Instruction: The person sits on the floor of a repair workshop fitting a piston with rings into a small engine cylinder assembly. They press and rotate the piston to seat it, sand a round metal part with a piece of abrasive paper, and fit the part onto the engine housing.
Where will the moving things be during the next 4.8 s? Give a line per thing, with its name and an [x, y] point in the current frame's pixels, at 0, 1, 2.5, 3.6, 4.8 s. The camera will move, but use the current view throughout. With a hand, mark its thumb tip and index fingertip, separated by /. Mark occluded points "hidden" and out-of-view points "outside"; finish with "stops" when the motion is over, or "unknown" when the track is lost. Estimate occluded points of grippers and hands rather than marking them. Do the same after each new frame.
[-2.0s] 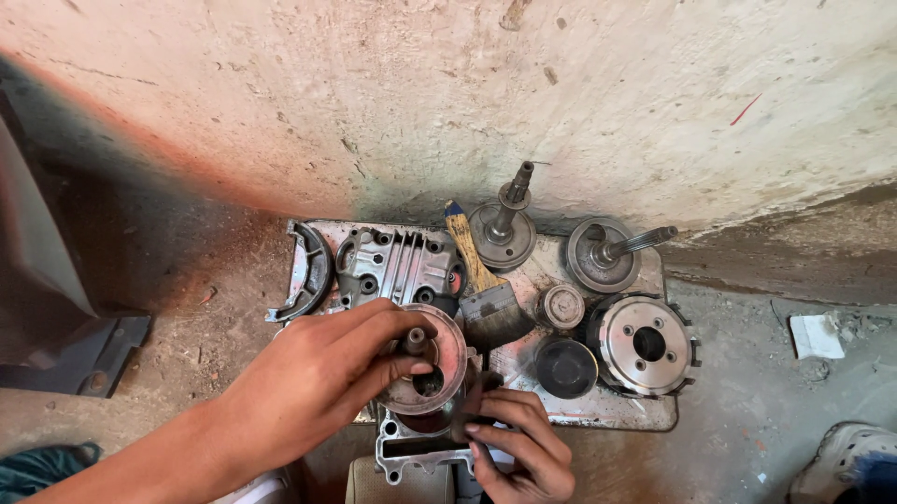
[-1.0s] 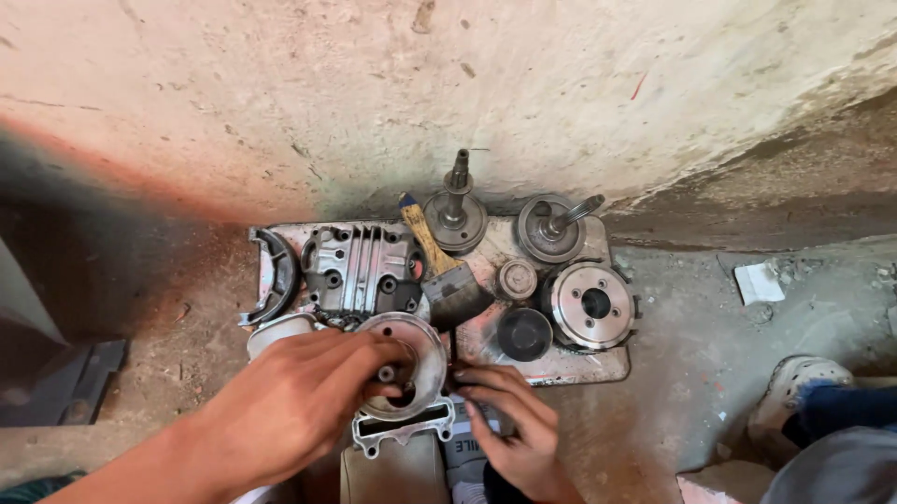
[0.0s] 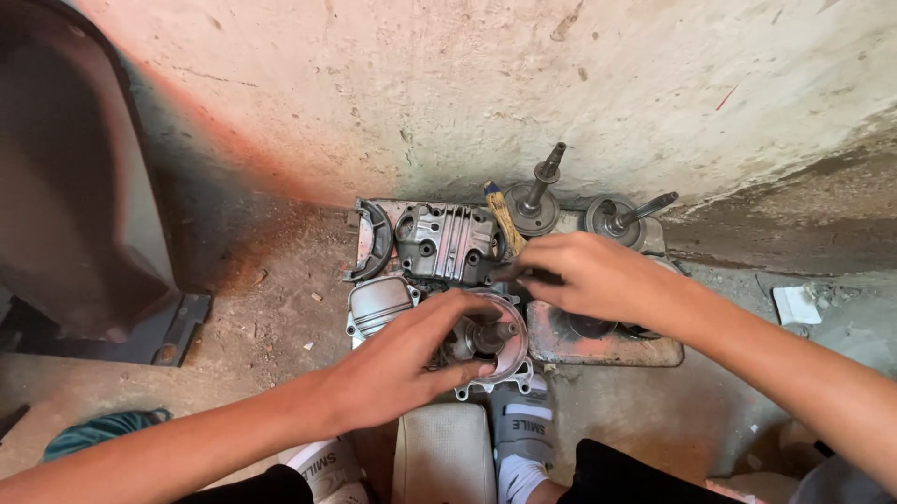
steel crankshaft half (round disc with shaft): [484, 339] [489, 337] [485, 341] [484, 352] [474, 362]
piece of dark brown sandpaper: [507, 272] [530, 312] [522, 326] hidden hidden
aluminium engine cylinder block: [488, 372] [477, 359] [487, 363] [469, 390] [469, 390]
left hand: [489, 377]/[501, 315] [441, 380]/[456, 303] [455, 388]/[457, 317] [490, 364]/[486, 325] [490, 353]/[488, 326]
right hand: [532, 293]/[523, 277] [540, 386]/[524, 346] [552, 365]/[534, 357] [531, 376]/[509, 338] [535, 394]/[504, 352]

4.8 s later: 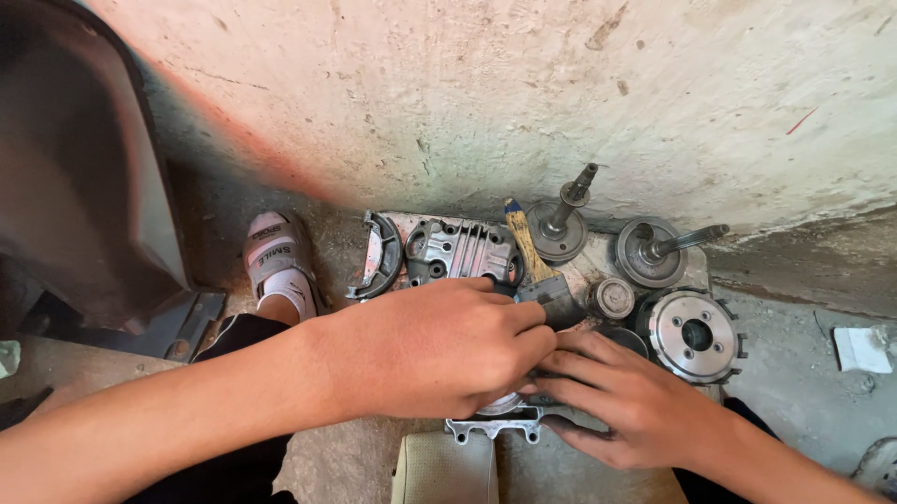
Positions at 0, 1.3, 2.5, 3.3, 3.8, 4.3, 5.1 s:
steel crankshaft half (round disc with shaft): [499, 400] [488, 406] [492, 397] [491, 395] [474, 400] [483, 392] [495, 380]
left hand: [518, 390]/[516, 360] [505, 372]/[499, 352] [524, 381]/[515, 353] [524, 386]/[516, 350] [527, 381]/[526, 348] [531, 385]/[521, 351] [491, 392]/[512, 348]
right hand: [563, 428]/[531, 381] [550, 405]/[536, 380] [559, 397]/[544, 372] [545, 426]/[531, 386] [522, 460]/[509, 410] [542, 456]/[519, 417] [542, 457]/[514, 410]

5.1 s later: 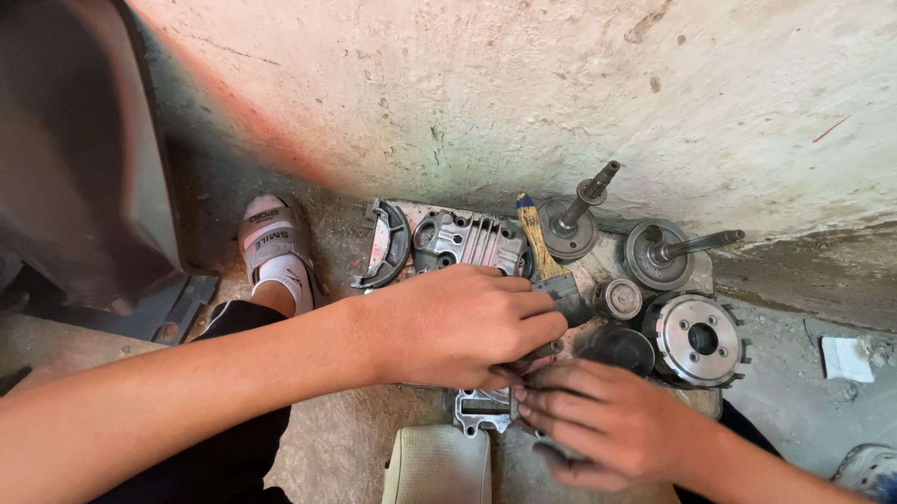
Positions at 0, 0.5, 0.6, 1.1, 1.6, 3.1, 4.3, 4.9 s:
steel crankshaft half (round disc with shaft): [513, 370] [520, 378] [522, 374] [519, 370] [522, 362] [522, 365] [526, 358] [531, 355]
piece of dark brown sandpaper: [524, 372] [523, 382] [523, 383] [521, 393] [526, 386] [517, 400] hidden [580, 336]
left hand: [508, 382]/[532, 338] [519, 369]/[534, 339] [534, 383]/[531, 342] [510, 368]/[537, 336] [489, 356]/[534, 343] [502, 376]/[528, 359] [547, 367]/[535, 333] [555, 364]/[523, 324]
right hand: [552, 449]/[527, 401] [563, 409]/[545, 373] [560, 404]/[546, 362] [552, 443]/[533, 397] [561, 431]/[542, 389] [552, 445]/[532, 402] [558, 420]/[541, 379] [553, 380]/[552, 306]

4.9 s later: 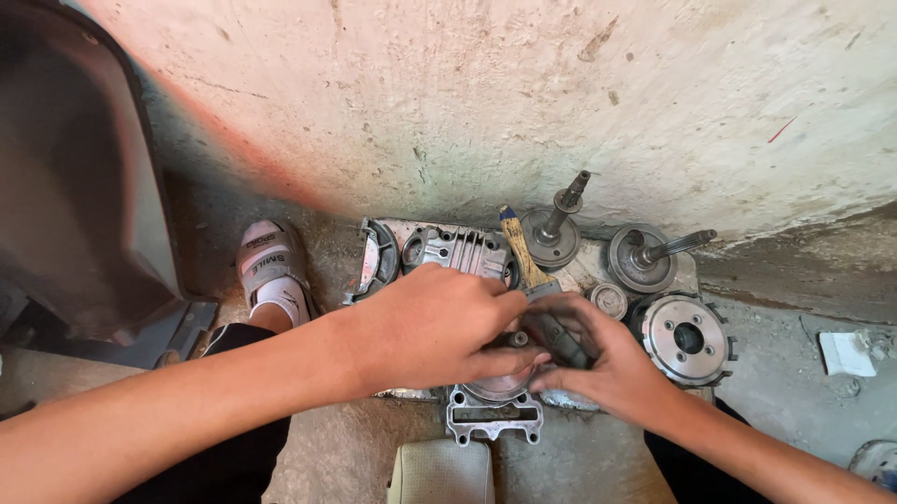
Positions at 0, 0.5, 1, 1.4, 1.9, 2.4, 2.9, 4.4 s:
steel crankshaft half (round disc with shaft): [505, 358] [501, 357] [516, 364] [520, 361] [499, 363] [488, 369] [496, 375] [498, 375]
piece of dark brown sandpaper: [558, 339] [549, 334] [562, 340] [579, 353] [552, 353] [544, 357] [577, 374] [586, 380]
left hand: [526, 365]/[497, 329] [517, 363]/[471, 342] [533, 375]/[484, 355] [484, 386]/[461, 366] [416, 381]/[422, 363] [429, 399]/[418, 377] [461, 444]/[435, 442] [492, 442]/[474, 443]
right hand: [534, 383]/[531, 311] [530, 417]/[494, 291] [535, 418]/[513, 309] [554, 420]/[537, 307] [531, 429]/[526, 311] [527, 426]/[501, 309] [556, 420]/[517, 341] [555, 405]/[535, 350]

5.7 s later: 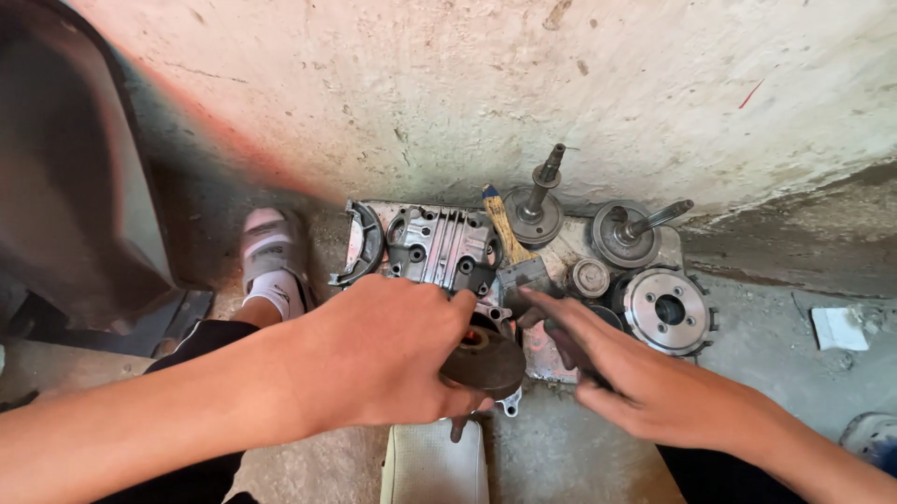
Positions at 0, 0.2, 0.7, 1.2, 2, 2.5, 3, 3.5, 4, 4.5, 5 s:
piece of dark brown sandpaper: [572, 350] [569, 332] [574, 330] [551, 289] [554, 261] [553, 260] [539, 261] [534, 268] [534, 274] [537, 275] [541, 270]
left hand: [482, 408]/[441, 331] [520, 354]/[487, 304] [558, 308]/[538, 277] [553, 297]/[533, 280] [539, 285]/[529, 205] [541, 293]/[542, 204] [523, 248]/[526, 215] [523, 253]/[511, 219] [520, 250]/[510, 237] [515, 244]/[506, 236] [526, 287]/[513, 233]
right hand: [581, 388]/[531, 292] [580, 362]/[541, 268] [572, 339]/[561, 278] [568, 309]/[557, 281] [579, 295]/[581, 244] [578, 292]/[581, 216] [569, 300]/[571, 231] [560, 316]/[572, 213] [563, 315]/[578, 207] [567, 313]/[576, 210] [569, 312]/[574, 214]

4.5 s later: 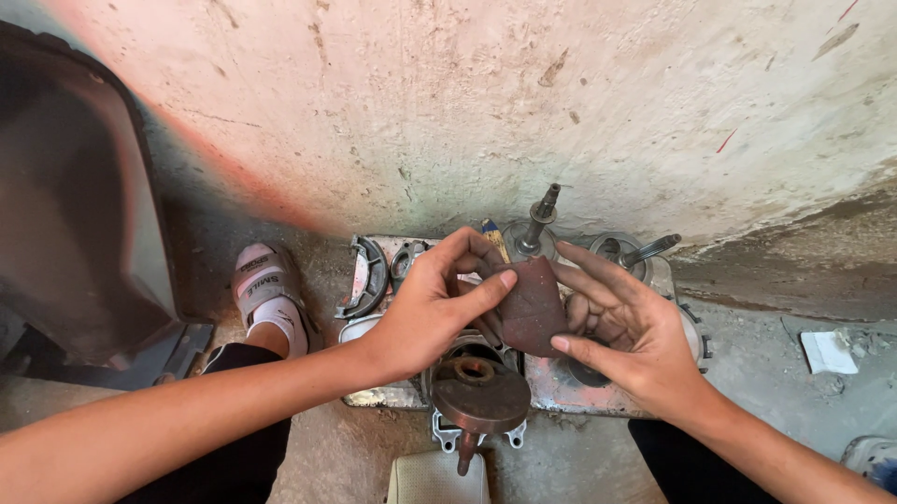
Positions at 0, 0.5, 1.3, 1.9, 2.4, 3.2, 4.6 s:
piece of dark brown sandpaper: [531, 307] [535, 302] [532, 303] [560, 361] [548, 368] [537, 367] [539, 321]
left hand: [510, 278]/[501, 271] [521, 318]/[508, 268] [512, 321]/[509, 261] [552, 350]/[553, 333] [552, 351]/[562, 337] [551, 349]/[555, 341] [516, 292]/[494, 289]
right hand: [560, 343]/[565, 245] [562, 342]/[564, 249] [561, 337]/[551, 279] [585, 371]/[586, 324] [609, 365]/[616, 323] [590, 363]/[592, 331] [568, 348]/[559, 320]

